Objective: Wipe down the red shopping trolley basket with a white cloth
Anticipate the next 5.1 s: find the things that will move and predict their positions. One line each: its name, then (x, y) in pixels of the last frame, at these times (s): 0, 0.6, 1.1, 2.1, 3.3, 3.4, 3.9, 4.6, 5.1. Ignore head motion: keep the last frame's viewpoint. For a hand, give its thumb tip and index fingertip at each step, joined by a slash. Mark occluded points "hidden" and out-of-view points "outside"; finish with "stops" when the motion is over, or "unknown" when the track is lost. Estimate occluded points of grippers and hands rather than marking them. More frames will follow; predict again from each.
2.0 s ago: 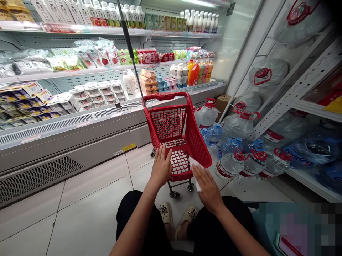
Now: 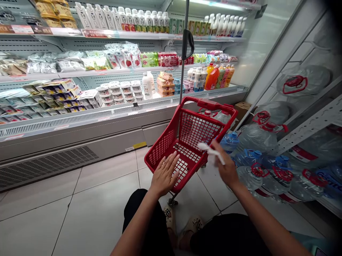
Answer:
white cloth: (212, 151) (184, 181) (183, 170) (193, 163) (212, 157) (213, 155) (227, 151) (238, 140) (232, 141)
left hand: (178, 171)/(180, 156) (175, 170)/(176, 154) (171, 161)/(172, 147) (179, 168)/(178, 153) (186, 171)/(184, 154) (185, 172)/(183, 155) (217, 173)/(215, 153) unknown
right hand: (217, 159)/(212, 144) (196, 186)/(178, 177) (191, 177)/(178, 167) (201, 172)/(190, 158) (218, 169)/(210, 154) (223, 169)/(214, 154) (235, 165)/(228, 149) (239, 155)/(234, 139) (235, 157)/(231, 142)

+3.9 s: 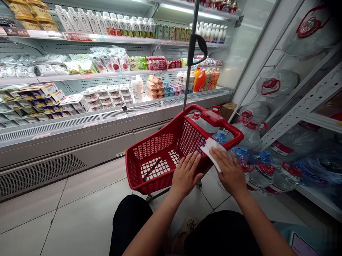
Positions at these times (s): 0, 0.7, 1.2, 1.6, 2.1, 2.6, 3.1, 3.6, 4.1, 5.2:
red shopping trolley: (179, 153) (178, 150) (178, 148) (178, 147) (178, 144) (178, 145) (179, 146) (179, 144) (175, 142) (176, 139)
white cloth: (213, 151) (222, 140) (217, 142) (196, 153) (187, 157) (188, 157) (201, 148) (201, 147) (174, 163) (177, 169)
right hand: (220, 164)/(213, 149) (224, 154)/(218, 140) (220, 156)/(216, 142) (205, 164)/(195, 152) (196, 167)/(186, 154) (198, 169)/(188, 155) (206, 162)/(200, 147) (206, 159)/(201, 146) (185, 175)/(174, 162) (187, 182)/(175, 168)

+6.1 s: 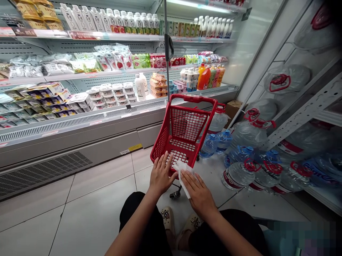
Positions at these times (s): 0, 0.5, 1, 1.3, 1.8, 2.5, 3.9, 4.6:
red shopping trolley: (183, 137) (187, 139) (191, 138) (192, 139) (192, 139) (191, 142) (192, 145) (196, 147)
white cloth: (184, 175) (198, 173) (186, 173) (194, 172) (219, 167) (204, 183) (213, 163) (198, 156)
left hand: (176, 171)/(173, 154) (172, 173)/(175, 157) (177, 177)/(180, 158) (171, 165)/(181, 153) (177, 167)/(184, 157) (191, 181)/(198, 167) (178, 162)/(185, 147) (183, 161)/(188, 146)
right hand: (190, 190)/(180, 174) (207, 189)/(196, 173) (188, 187)/(180, 170) (202, 189)/(193, 172) (223, 180)/(219, 165) (203, 200)/(203, 183) (210, 173)/(212, 159) (196, 166)/(196, 151)

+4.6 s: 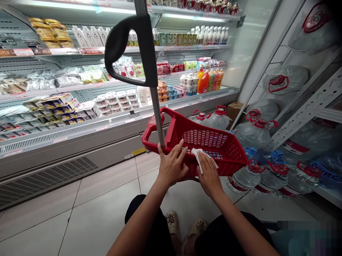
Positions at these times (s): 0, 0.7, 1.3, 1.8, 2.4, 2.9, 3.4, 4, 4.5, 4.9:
red shopping trolley: (197, 148) (197, 146) (198, 147) (198, 146) (197, 146) (194, 144) (192, 142) (189, 141) (178, 141) (176, 140)
white cloth: (199, 156) (200, 156) (208, 159) (193, 157) (196, 162) (216, 171) (212, 176) (218, 174) (200, 170) (194, 177)
left hand: (184, 162)/(189, 148) (188, 163)/(187, 145) (187, 162)/(191, 149) (187, 161)/(188, 147) (192, 165)/(195, 151) (194, 162)/(194, 148) (195, 163)/(194, 150) (193, 166)/(191, 152) (178, 166)/(174, 153) (191, 174)/(187, 159)
right hand: (198, 166)/(197, 152) (201, 168)/(199, 154) (211, 170)/(208, 156) (195, 166)/(192, 152) (199, 169)/(197, 154) (218, 178)/(217, 163) (218, 189)/(213, 173) (223, 183)/(217, 169) (210, 182)/(200, 169) (200, 184)/(191, 170)

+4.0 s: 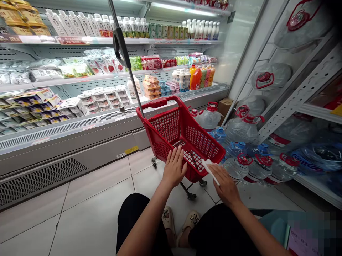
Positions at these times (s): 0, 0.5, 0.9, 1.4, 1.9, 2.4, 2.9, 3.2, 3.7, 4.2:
red shopping trolley: (181, 139) (170, 139) (168, 138) (165, 143) (169, 141) (174, 142) (177, 142) stops
white cloth: (209, 170) (192, 167) (186, 174) (173, 183) (175, 159) (183, 148) (180, 153) (211, 137) (213, 141) (214, 140)
left hand: (185, 163)/(183, 150) (171, 164)/(167, 151) (184, 171)/(180, 156) (159, 169)/(151, 155) (158, 168)/(150, 154) (153, 166)/(146, 152) (172, 165)/(166, 150) (166, 162)/(160, 148) (182, 165)/(179, 149) (184, 166)/(180, 150)
right hand: (214, 178)/(208, 164) (202, 178)/(192, 166) (192, 180)/(183, 168) (184, 190)/(171, 180) (185, 168)/(174, 158) (192, 157)/(182, 147) (191, 163)/(180, 151) (219, 149)/(213, 135) (225, 146)/(217, 133) (211, 154)/(204, 139)

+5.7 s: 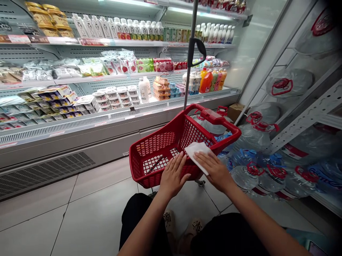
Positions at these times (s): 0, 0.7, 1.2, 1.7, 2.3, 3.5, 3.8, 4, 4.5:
red shopping trolley: (181, 149) (180, 148) (180, 148) (181, 147) (179, 145) (179, 142) (179, 141) (178, 140) (176, 137)
white cloth: (198, 154) (197, 152) (243, 125) (204, 146) (205, 141) (200, 140) (178, 156) (177, 157) (181, 150)
right hand: (207, 167)/(195, 155) (199, 161)/(192, 151) (248, 141)/(240, 123) (216, 162)/(202, 149) (210, 154)/(200, 141) (208, 151)/(197, 139) (186, 167)/(175, 155) (188, 169)/(175, 158) (189, 162)/(178, 151)

